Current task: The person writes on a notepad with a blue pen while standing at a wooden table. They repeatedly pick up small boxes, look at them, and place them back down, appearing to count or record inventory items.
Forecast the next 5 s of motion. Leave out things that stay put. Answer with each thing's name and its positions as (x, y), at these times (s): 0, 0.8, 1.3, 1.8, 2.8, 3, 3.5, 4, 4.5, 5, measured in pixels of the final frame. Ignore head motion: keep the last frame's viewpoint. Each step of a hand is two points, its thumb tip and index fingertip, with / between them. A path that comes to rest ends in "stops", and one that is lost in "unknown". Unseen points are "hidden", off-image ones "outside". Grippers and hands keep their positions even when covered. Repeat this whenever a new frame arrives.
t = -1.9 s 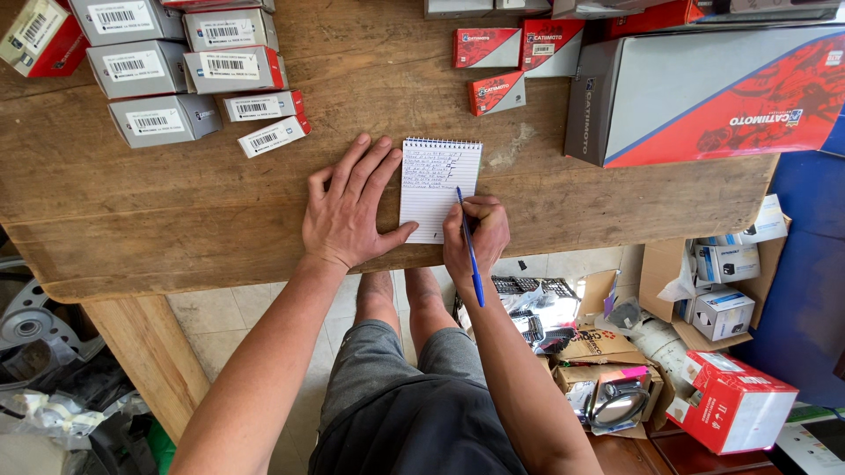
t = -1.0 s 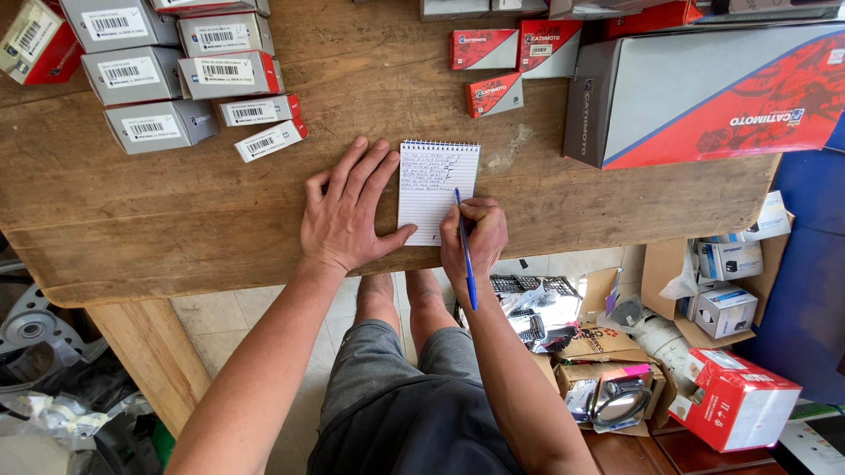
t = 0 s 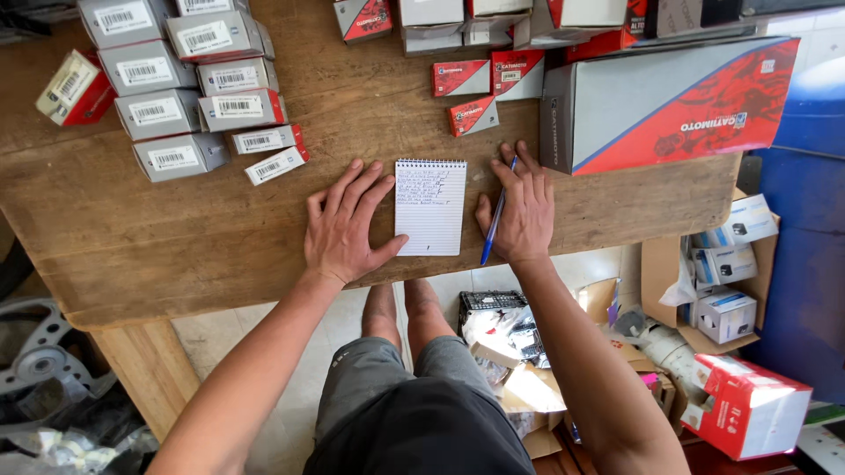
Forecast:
blue ballpoint pen: (498, 214) (498, 213) (498, 213) (498, 213) (495, 214) (496, 216) (498, 215) (462, 262) stops
small red and grey Catimoto box: (462, 77) (467, 89) (458, 95) (458, 97) (269, 183) stops
left hand: (410, 234)/(393, 178) (451, 110)/(439, 85) (434, 122)/(437, 77) (435, 118)/(439, 87) (263, 197)/(233, 183) (308, 206)/(290, 221) (405, 233)/(392, 182) (406, 231)/(388, 171) stops
right hand: (480, 192)/(493, 163) (487, 195)/(493, 167) (482, 196)/(491, 164) (480, 196)/(490, 165) (477, 197)/(487, 169) (477, 196)/(488, 169) (478, 196)/(488, 169) (445, 224)/(456, 226) stops

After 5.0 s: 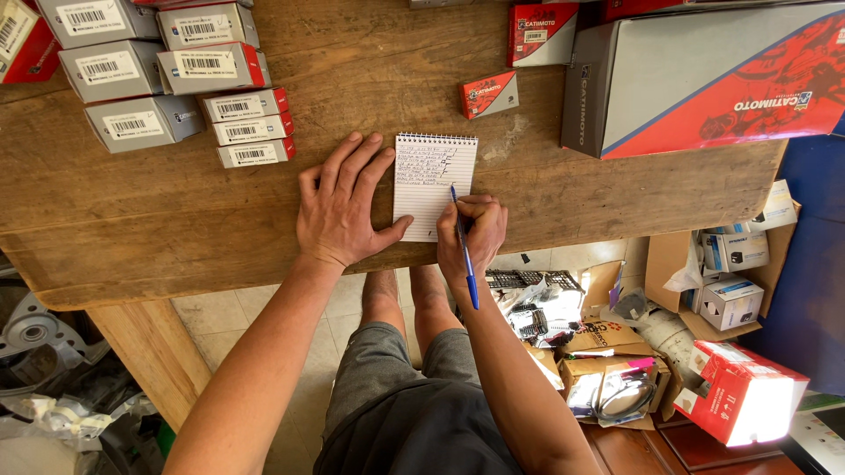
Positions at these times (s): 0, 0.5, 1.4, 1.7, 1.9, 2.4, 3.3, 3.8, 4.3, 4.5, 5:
blue ballpoint pen: (465, 248) (475, 250) (621, 184) (623, 165) (622, 164) (609, 165) stops
small red and grey Catimoto box: outside outside outside outside outside outside outside outside outside outside (276, 223)
small red and grey Catimoto box: outside outside outside outside outside outside outside outside (362, 4) stops
left hand: (411, 213)/(394, 150) (410, 213)/(395, 150) (411, 215)/(394, 154) (410, 214)/(395, 150) (408, 213)/(394, 148) (403, 203)/(392, 143) outside outside outside outside (246, 241)/(246, 214)
right hand: (451, 203)/(461, 210) (461, 204)/(467, 207) (627, 162)/(682, 171) (620, 170)/(676, 161) (623, 168)/(676, 155) (626, 170)/(671, 154) (622, 164)/(667, 156) (622, 170)/(663, 152) (623, 168)/(665, 156) (623, 168)/(666, 155) (616, 167)/(661, 156)

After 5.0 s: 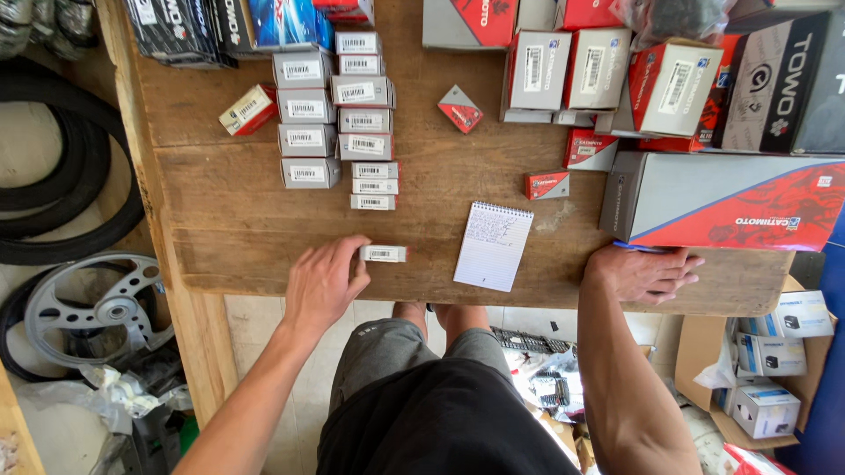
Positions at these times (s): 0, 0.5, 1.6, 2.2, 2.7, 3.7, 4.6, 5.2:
blue ballpoint pen: (639, 247) (647, 245) (661, 295) (561, 271) (560, 268) (559, 272) (545, 240) (547, 235)
small red and grey Catimoto box: (384, 253) (379, 226) (392, 219) (392, 219) (392, 219) (392, 219) (380, 214) (378, 212)
left hand: (357, 262)/(363, 244) (397, 243)/(343, 216) (464, 282)/(474, 224) (465, 272)/(475, 224) (463, 272)/(474, 224) (464, 272)/(475, 225) (414, 262)/(412, 244) (361, 161)/(353, 125)
right hand: (645, 253)/(684, 250) (652, 253)/(687, 246) (688, 266)/(699, 251) (542, 233)/(533, 251) (541, 230)/(528, 251) (550, 229)/(538, 234) (551, 212)/(564, 204) (553, 213)/(562, 201)

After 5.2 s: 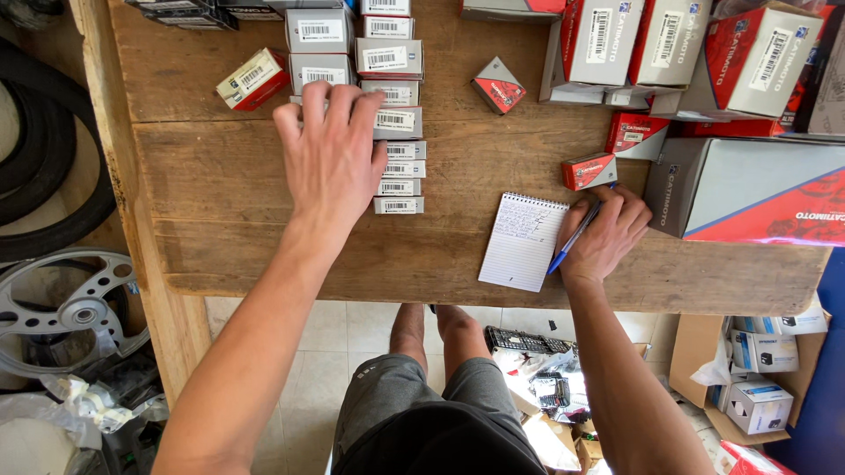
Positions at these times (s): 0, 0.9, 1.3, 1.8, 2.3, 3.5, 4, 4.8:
blue ballpoint pen: (578, 231) (578, 232) (578, 232) (572, 238) (572, 234) (575, 236) (575, 234) (601, 268)
medium grey and red box with barcode label: (393, 121) (290, 99) (302, 127) (399, 127) (389, 122) stops
left hand: (381, 143)/(376, 98) (301, 129)/(261, 88) (310, 125)/(277, 114) (391, 145)/(383, 130) (368, 141)/(385, 116) (489, 274)/(495, 228) (484, 274)/(486, 233) (488, 271)/(487, 230)
right hand: (584, 207)/(595, 194) (585, 205)/(595, 192) (586, 204)/(596, 193) (578, 205)/(591, 197) (577, 203)/(590, 195) (580, 205)/(597, 191) (574, 203)/(600, 187) (609, 219)/(604, 203)

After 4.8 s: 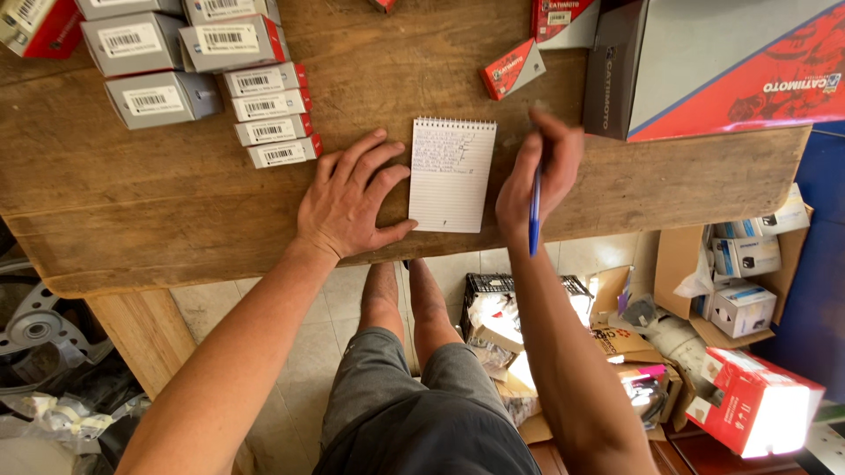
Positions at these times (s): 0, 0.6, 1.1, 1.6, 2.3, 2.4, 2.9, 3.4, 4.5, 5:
blue ballpoint pen: (536, 195) (484, 232) (475, 227) (475, 229) (476, 225) (476, 226) (475, 225) (476, 224) hidden hidden
right hand: (538, 134)/(531, 114) (463, 184)/(472, 190) (458, 183)/(468, 190) (459, 181)/(469, 190) (459, 178)/(469, 187) (459, 180)/(470, 187) (458, 177)/(469, 187) (460, 178)/(471, 187) (637, 160)/(695, 146) (645, 149)/(695, 141)

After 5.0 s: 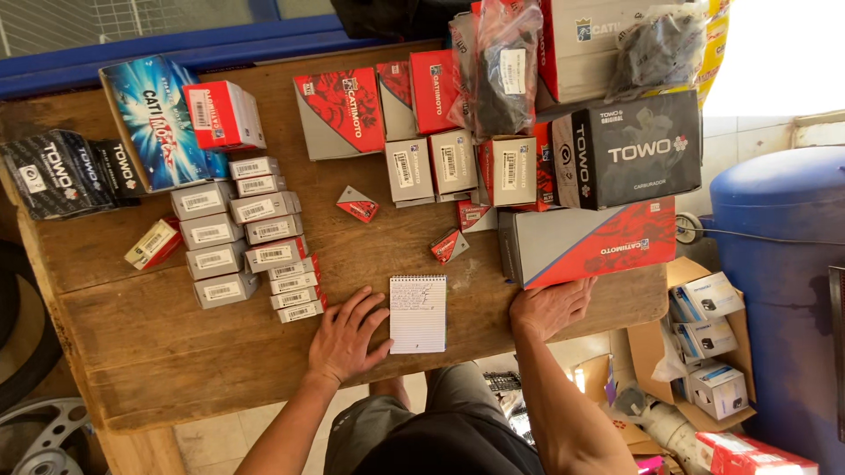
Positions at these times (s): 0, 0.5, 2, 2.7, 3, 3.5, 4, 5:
small red and grey Catimoto box: (449, 245) (449, 245) (449, 245) (449, 245) (449, 245) (449, 245) (449, 245) (415, 242)
left hand: (391, 339)/(387, 310) (390, 340)/(387, 312) (390, 341)/(387, 311) (389, 341)/(386, 311) (389, 340)/(386, 311) (390, 341)/(388, 310) (448, 276)/(437, 236) (426, 265)/(414, 232)

